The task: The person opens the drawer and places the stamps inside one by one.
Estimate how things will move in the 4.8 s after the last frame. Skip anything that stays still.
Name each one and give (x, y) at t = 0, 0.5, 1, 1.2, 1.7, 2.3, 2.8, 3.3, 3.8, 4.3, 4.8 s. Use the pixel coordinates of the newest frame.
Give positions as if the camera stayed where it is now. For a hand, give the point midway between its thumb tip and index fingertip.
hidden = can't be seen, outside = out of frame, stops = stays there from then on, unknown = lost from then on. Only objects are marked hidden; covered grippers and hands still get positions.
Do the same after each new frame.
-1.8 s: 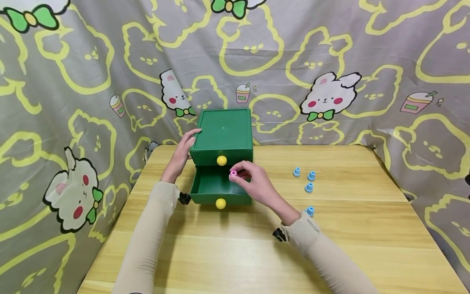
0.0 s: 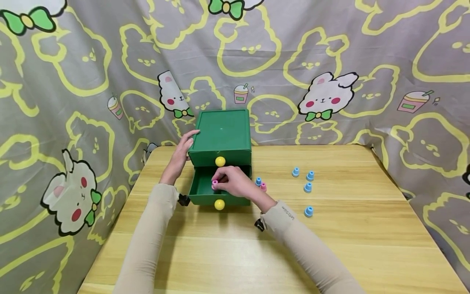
right hand: (212, 187) (208, 188) (209, 189) (209, 189) (204, 188) (209, 183) (228, 176) (253, 172) (264, 180) (265, 189) (264, 194)

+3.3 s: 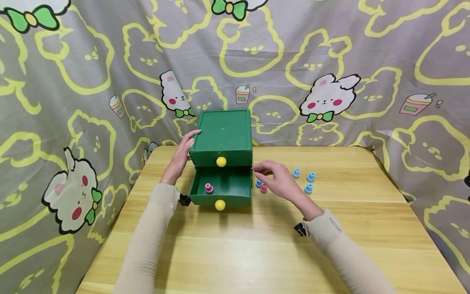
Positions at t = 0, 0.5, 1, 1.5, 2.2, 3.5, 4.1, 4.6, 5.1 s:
pink stamp: (264, 189) (264, 189) (264, 189) (264, 188) (262, 187) (270, 173) (265, 170) (255, 171) (239, 175)
right hand: (254, 173) (266, 181) (266, 190) (265, 194) (263, 188) (271, 172) (266, 169) (256, 169) (239, 175)

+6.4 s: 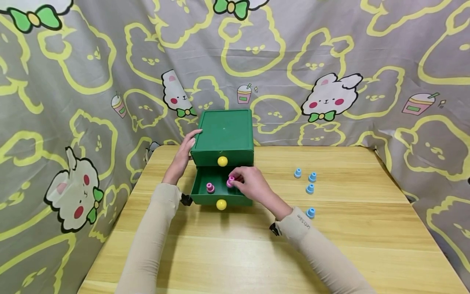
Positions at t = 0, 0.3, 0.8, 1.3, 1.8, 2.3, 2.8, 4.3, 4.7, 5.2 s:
right hand: (229, 182) (228, 184) (227, 186) (226, 186) (225, 186) (225, 181) (222, 191) (219, 208) (219, 206) (220, 202)

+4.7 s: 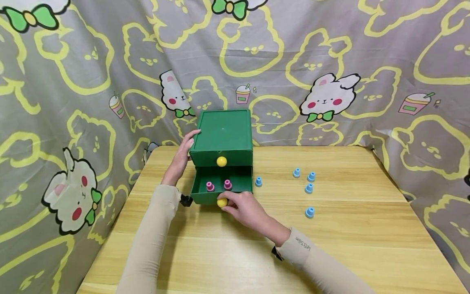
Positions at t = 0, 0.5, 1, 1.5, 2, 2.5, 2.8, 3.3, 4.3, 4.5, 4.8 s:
green drawer with yellow knob: (222, 190) (222, 188) (222, 185) (223, 183) (223, 183) (224, 181) (224, 180) (223, 177) (223, 175) stops
right hand: (219, 206) (220, 203) (220, 199) (221, 197) (222, 196) (222, 194) (222, 191) (222, 187) (222, 181) stops

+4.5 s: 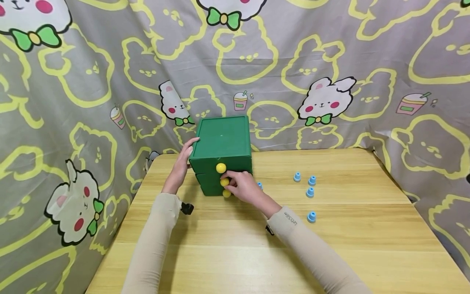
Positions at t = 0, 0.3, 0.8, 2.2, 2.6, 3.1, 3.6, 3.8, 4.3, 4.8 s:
right hand: (222, 185) (222, 184) (222, 184) (223, 190) (222, 196) (225, 199) stops

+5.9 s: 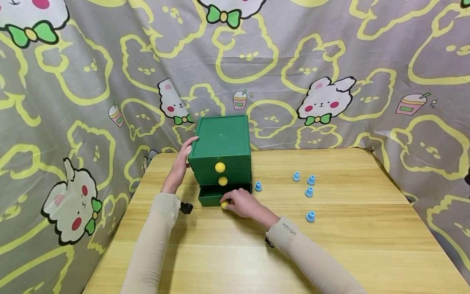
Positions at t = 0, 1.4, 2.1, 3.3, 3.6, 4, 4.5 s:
green drawer with yellow knob: (224, 197) (224, 200) (224, 201) (225, 203) (225, 203) (224, 205) (224, 209)
right hand: (222, 207) (222, 212) (222, 214) (222, 216) (222, 218) (222, 221) (221, 229)

